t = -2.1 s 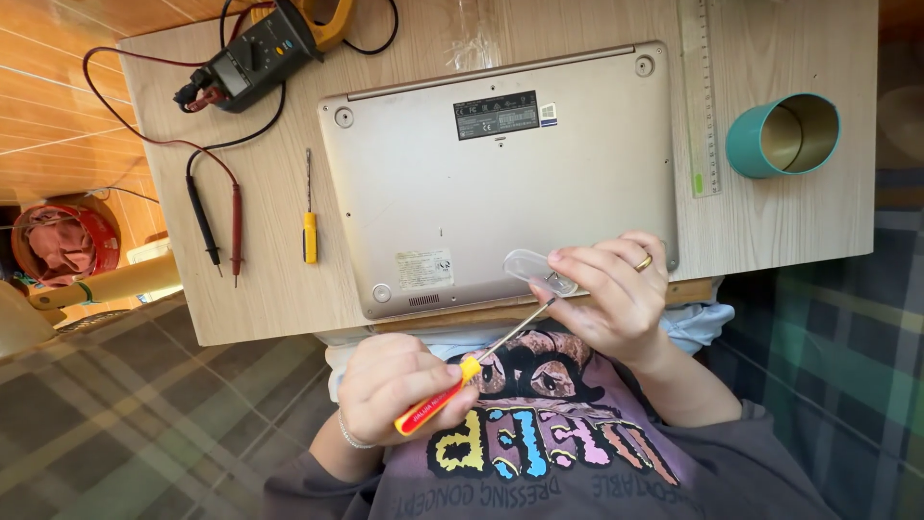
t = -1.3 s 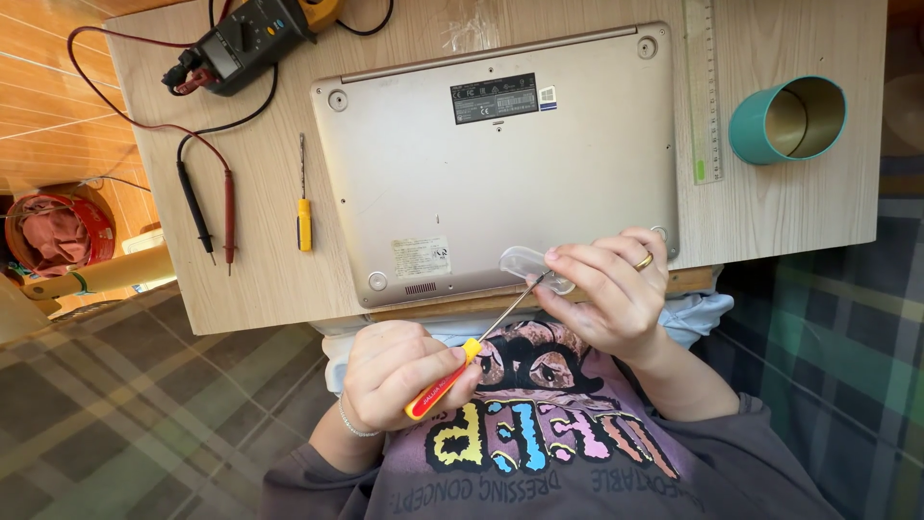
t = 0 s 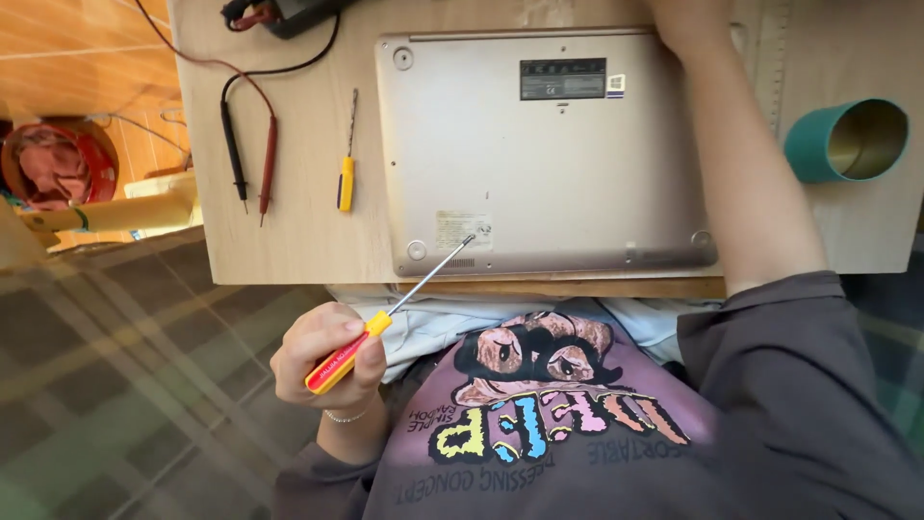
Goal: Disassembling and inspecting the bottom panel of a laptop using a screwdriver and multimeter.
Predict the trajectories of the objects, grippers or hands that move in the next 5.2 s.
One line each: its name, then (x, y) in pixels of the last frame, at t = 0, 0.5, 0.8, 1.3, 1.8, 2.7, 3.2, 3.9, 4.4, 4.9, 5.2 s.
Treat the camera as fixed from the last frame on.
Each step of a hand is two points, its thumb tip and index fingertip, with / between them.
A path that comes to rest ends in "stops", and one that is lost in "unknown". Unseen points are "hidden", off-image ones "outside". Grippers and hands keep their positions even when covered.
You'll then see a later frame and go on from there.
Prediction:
red and yellow screwdriver: (370, 332) (328, 326) (318, 302) (328, 285) (322, 272) (332, 262) (333, 262) (333, 262) (322, 277) (318, 287) (322, 286)
teal metal cup: (846, 142) (846, 142) (846, 142) (846, 142) (835, 161) (867, 176) (835, 176) stops
left hand: (373, 335)/(351, 323) (330, 331)/(307, 321) (317, 306)/(299, 302) (329, 286)/(312, 283) (321, 278)/(305, 270) (330, 268)/(309, 262) (332, 265)/(310, 260) (328, 268)/(310, 263) (322, 278)/(305, 274) (312, 289)/(299, 284) (319, 290)/(305, 284)

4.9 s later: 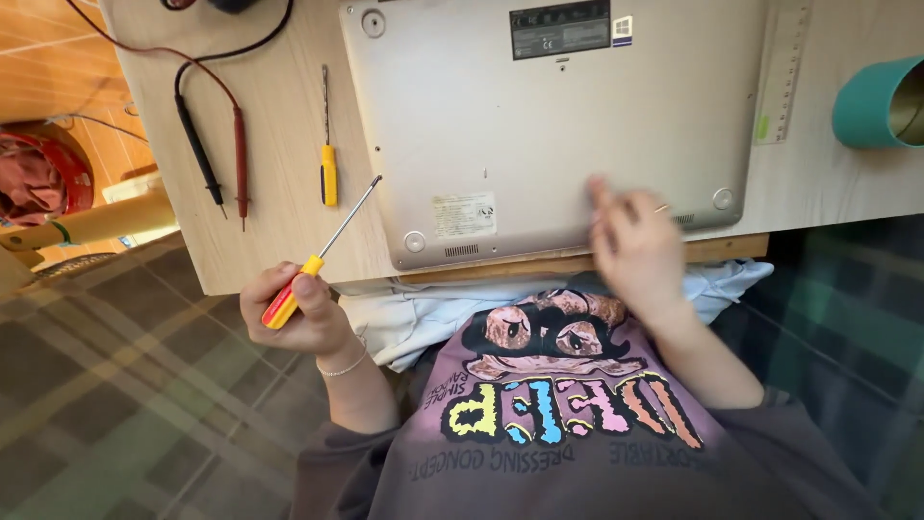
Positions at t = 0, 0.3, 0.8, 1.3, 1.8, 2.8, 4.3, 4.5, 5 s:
red and yellow screwdriver: (306, 274) (311, 273) (328, 268) (355, 296) (394, 300) (396, 297) (396, 296) (396, 296) (380, 296)
left hand: (300, 278)/(286, 272) (307, 279)/(293, 272) (321, 275)/(306, 270) (350, 303)/(334, 291) (394, 301)/(380, 294) (400, 298)/(386, 290) (397, 295)/(385, 290) (396, 294)/(385, 289) (380, 294)/(371, 290)
right hand: (598, 220)/(594, 179) (510, 285)/(497, 240) (583, 282)/(622, 229) (573, 278)/(617, 227) (510, 266)/(513, 252) (500, 258)/(496, 248) (511, 268)/(475, 257) (510, 268)/(476, 256) (502, 261)/(479, 254)

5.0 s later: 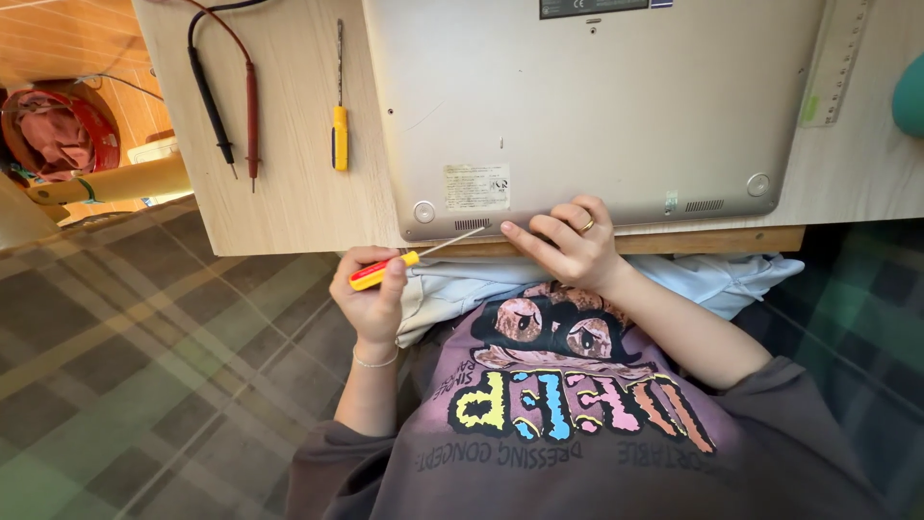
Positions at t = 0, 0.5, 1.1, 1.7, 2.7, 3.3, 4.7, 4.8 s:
red and yellow screwdriver: (401, 263) (337, 270) (396, 287) (454, 279) hidden hidden hidden hidden
left hand: (402, 261)/(393, 256) (326, 267)/(321, 266) (397, 284)/(381, 272) (468, 280)/(450, 275) (493, 267)/(480, 248) (508, 295)/(501, 276) (494, 271)/(482, 258) (503, 278)/(492, 260)
right hand: (528, 236)/(506, 225) (529, 241)/(507, 228) (510, 236)/(500, 225) stops

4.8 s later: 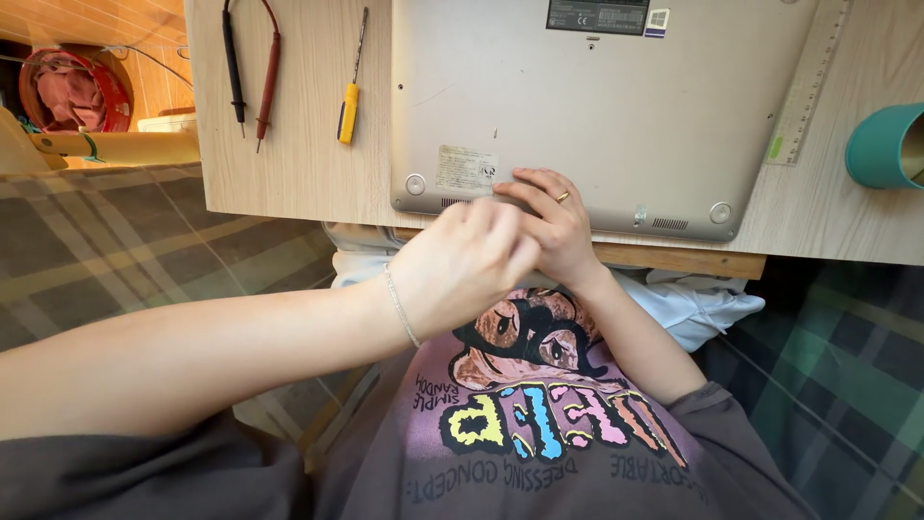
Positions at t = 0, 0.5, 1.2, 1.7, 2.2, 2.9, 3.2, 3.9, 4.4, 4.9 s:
left hand: (492, 256)/(484, 237) (498, 265)/(500, 243) (503, 259)/(504, 239) (481, 238)/(471, 221) (491, 251)/(486, 226) (481, 244)/(477, 232) (479, 270)/(487, 245) (478, 228)/(466, 233) (471, 251)/(461, 252) (500, 219)/(496, 217)

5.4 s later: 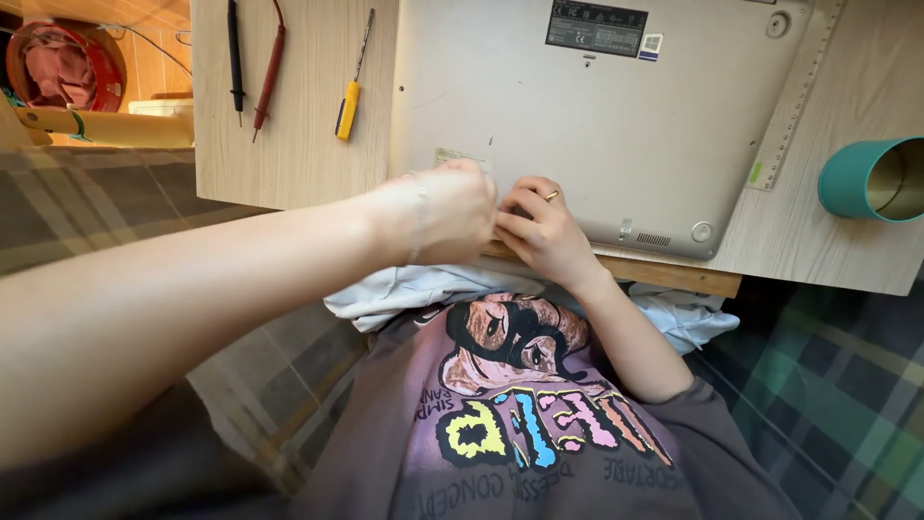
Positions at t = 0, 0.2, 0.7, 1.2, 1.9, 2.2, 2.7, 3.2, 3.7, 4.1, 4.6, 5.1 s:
red and yellow screwdriver: hidden (453, 173) (337, 165) (335, 175) (348, 167) (397, 201) (541, 295) (543, 283) (526, 265) (509, 237) (503, 223) (528, 232)
small clear plastic container: hidden hidden outside outside (700, 36) (652, 171) (655, 239) (663, 249) (657, 241) (722, 219) (797, 199) (797, 199)
left hand: (447, 235)/(435, 229) (414, 202)/(445, 173) (353, 167)/(340, 146) (346, 173)/(331, 152) (353, 174)/(337, 148) (398, 209)/(382, 181) (548, 305)/(544, 271) (550, 296)/(541, 265) (531, 276)/(524, 246) (508, 249)/(500, 218) (496, 215)/(491, 209) (528, 230)/(523, 224)
right hand: (500, 230)/(498, 218) (502, 229)/(490, 214) (518, 255)/(494, 220) (678, 3)/outside (668, 61)/(705, 11) (635, 200)/(672, 159) (631, 263)/(670, 227) (630, 271)/(674, 236) (624, 265)/(664, 230) (685, 236)/(729, 212) (732, 227)/(795, 213) (630, 262)/(646, 251)

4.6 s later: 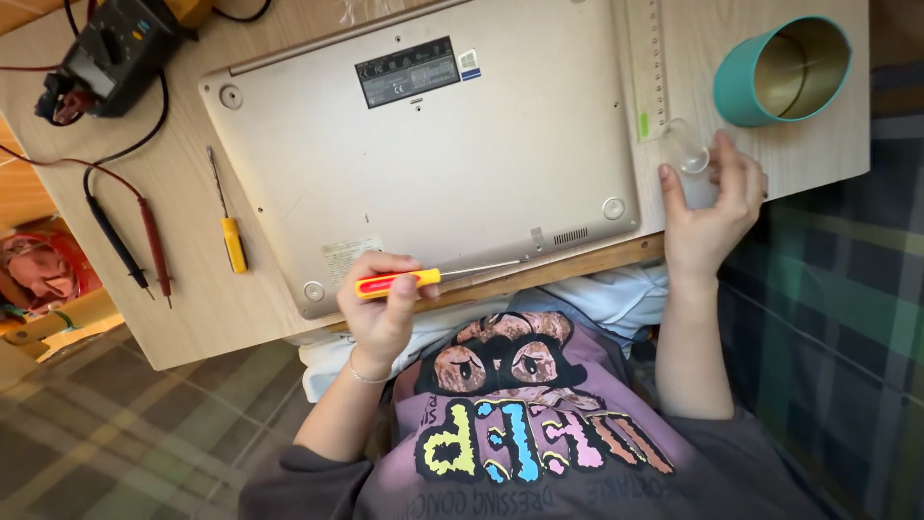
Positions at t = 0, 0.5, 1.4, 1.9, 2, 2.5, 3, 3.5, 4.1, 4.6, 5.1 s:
red and yellow screwdriver: (419, 280) (454, 272) (455, 264) (432, 262) (419, 260) (403, 267) (403, 269) (461, 277) (491, 280) hidden hidden
left hand: (405, 280)/(406, 270) (452, 272)/(449, 264) (454, 260)/(451, 256) (429, 259)/(428, 255) (415, 258)/(414, 254) (392, 265)/(392, 258) (394, 268)/(392, 260) (463, 275)/(450, 263) (503, 286)/(489, 272) (548, 300)/(547, 288) (572, 299)/(561, 280)
right hand: (660, 174)/(711, 139) (570, 253)/(576, 240) (547, 263)/(538, 255) (542, 262)/(536, 252) (542, 260)/(537, 249) (541, 257)/(538, 250) (542, 256)/(544, 247) (547, 248)/(550, 235) (542, 246)/(547, 235) (548, 243)/(553, 233) (555, 237)/(565, 229)

